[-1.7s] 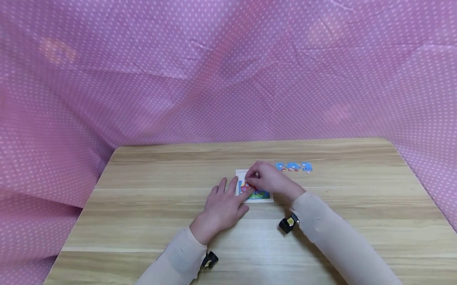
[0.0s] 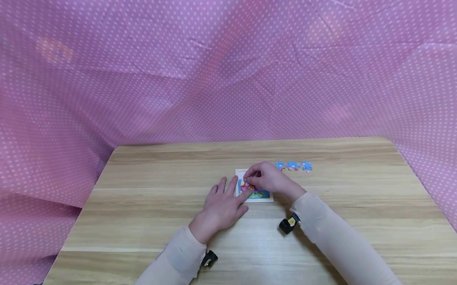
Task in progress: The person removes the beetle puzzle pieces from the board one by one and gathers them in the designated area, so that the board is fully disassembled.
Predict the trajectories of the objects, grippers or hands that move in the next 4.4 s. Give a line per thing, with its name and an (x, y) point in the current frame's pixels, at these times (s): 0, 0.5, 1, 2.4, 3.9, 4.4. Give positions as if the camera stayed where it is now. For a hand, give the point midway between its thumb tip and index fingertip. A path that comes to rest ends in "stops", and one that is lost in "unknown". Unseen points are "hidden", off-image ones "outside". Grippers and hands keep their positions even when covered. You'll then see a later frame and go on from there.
blue, yellow and pink edge puzzle piece: (243, 184) (244, 184) (244, 184) (249, 180) (277, 180) (280, 180)
right hand: (243, 180) (243, 180) (243, 180) (250, 175) (277, 175) (279, 175)

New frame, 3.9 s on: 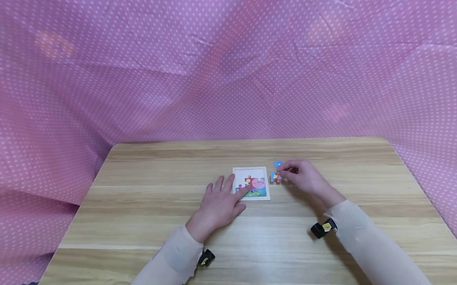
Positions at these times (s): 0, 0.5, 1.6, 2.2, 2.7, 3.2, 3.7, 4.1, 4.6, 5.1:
right hand: (275, 173) (278, 173) (280, 173) (279, 174) (272, 175) (262, 173) (251, 173) (248, 174) stops

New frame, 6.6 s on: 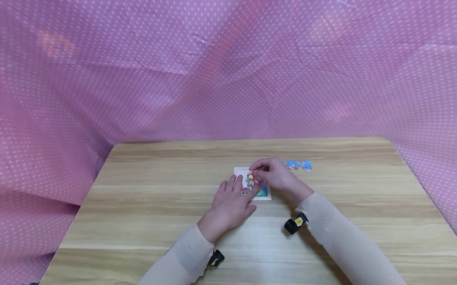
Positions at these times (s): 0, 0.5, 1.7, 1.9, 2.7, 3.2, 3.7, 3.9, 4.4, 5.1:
red and yellow puzzle piece: (251, 180) (260, 177) (285, 175) (287, 176) (295, 178) stops
right hand: (249, 172) (258, 168) (281, 169) (285, 169) (291, 170) (291, 171) (291, 171) (291, 171) (290, 171) (279, 172)

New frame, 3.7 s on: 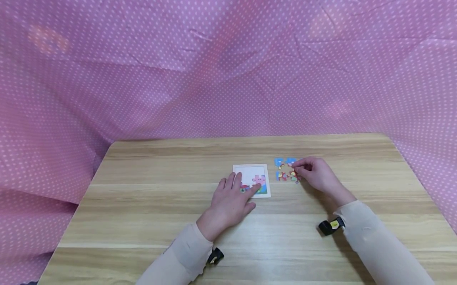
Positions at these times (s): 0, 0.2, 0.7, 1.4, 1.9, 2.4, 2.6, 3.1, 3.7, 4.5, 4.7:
right hand: (290, 168) (291, 168) (289, 169) (278, 170) (264, 172) (256, 174) (254, 175) stops

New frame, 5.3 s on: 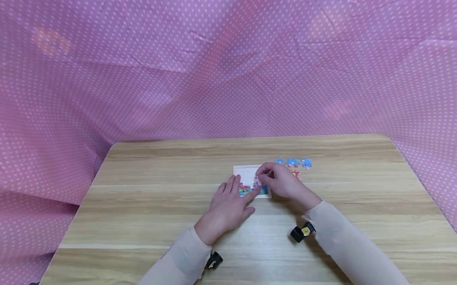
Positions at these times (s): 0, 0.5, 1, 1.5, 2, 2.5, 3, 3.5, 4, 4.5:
pink puzzle piece: (258, 180) (264, 179) (277, 176) (288, 176) (297, 176) (305, 176) (306, 176) (305, 176) (303, 176) (300, 175)
right hand: (254, 177) (262, 174) (273, 173) (284, 172) (293, 172) (301, 172) (302, 172) (301, 172) (299, 173) (297, 172)

